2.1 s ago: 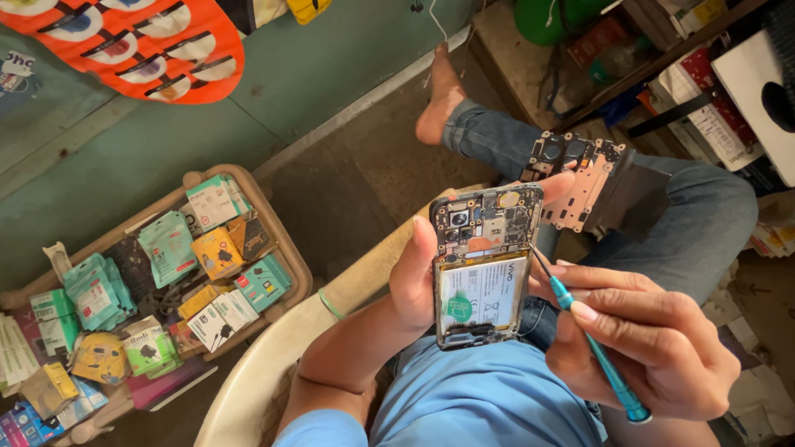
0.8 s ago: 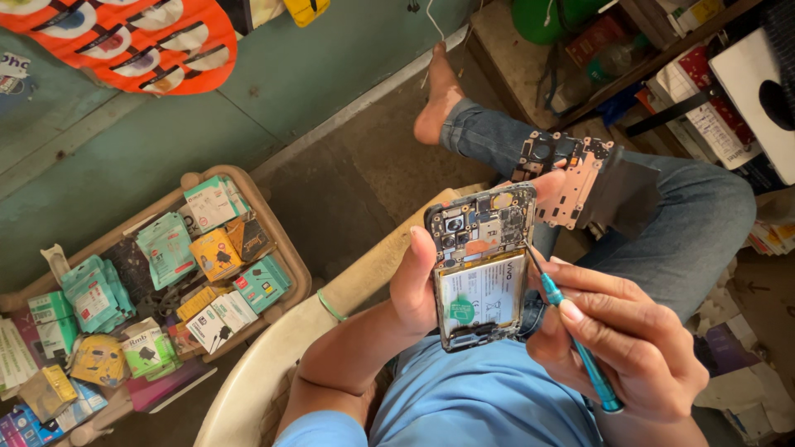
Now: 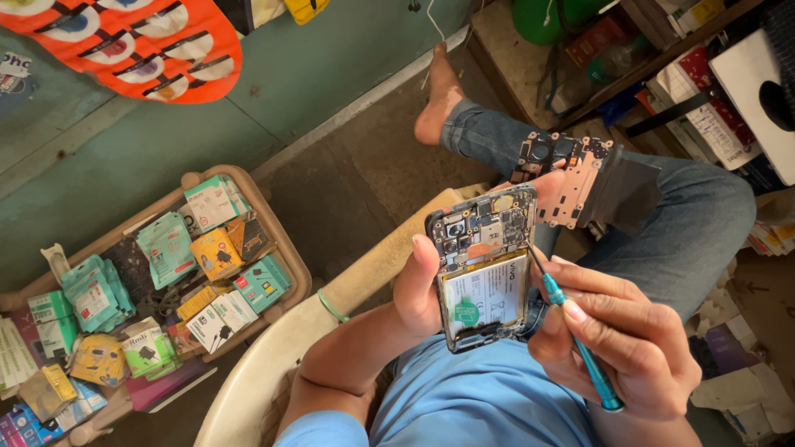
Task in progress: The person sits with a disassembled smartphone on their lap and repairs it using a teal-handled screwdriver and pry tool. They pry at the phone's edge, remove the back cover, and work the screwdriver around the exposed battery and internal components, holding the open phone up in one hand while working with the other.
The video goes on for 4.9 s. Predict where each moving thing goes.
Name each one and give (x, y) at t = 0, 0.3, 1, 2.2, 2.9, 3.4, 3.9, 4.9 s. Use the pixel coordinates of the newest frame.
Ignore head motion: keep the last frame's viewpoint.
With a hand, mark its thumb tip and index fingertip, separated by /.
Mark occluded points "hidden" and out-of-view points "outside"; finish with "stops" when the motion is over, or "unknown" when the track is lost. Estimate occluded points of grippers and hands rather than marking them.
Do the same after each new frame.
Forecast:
teal-handled screwdriver: (573, 328) (573, 325) (587, 326) (611, 307) (619, 305) (585, 295) (592, 296) (579, 289)
copper and black motherboard cover plate: (580, 181) (579, 179) (586, 179) (581, 179) (588, 183) (592, 185) (599, 183) (591, 185)
left hand: (413, 234)/(517, 196) (414, 229)/(524, 207) (416, 231)/(524, 206) (407, 226)/(530, 197) (406, 198)/(543, 184) (418, 214)/(547, 183) (421, 214)/(554, 188) (421, 211)/(548, 193)
right hand: (539, 304)/(576, 299) (543, 302)/(577, 294) (559, 291)/(594, 290) (592, 281)/(598, 280) (619, 293)/(633, 278) (566, 280)/(597, 267) (572, 279)/(605, 267) (564, 270)/(589, 268)

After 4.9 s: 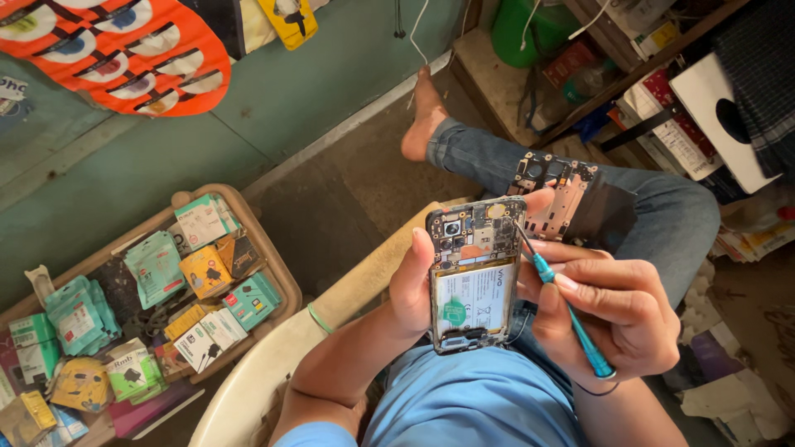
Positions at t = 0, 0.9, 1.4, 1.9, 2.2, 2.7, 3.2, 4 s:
teal-handled screwdriver: (562, 299) (558, 295) (579, 308) (569, 312) (572, 303) (581, 299) (579, 301) (570, 317)
left hand: (410, 227)/(530, 208) (406, 229)/(526, 202) (404, 226)/(528, 206) (407, 218)/(522, 197) (406, 222)/(522, 206) (405, 224)/(529, 209) (413, 230)/(504, 235) (411, 229)/(502, 226)
right hand: (547, 282)/(570, 279) (540, 279)/(570, 265) (558, 298)/(593, 283) (546, 290)/(564, 270) (548, 278)/(568, 264) (560, 273)/(580, 263) (554, 272)/(574, 261) (543, 287)/(560, 271)

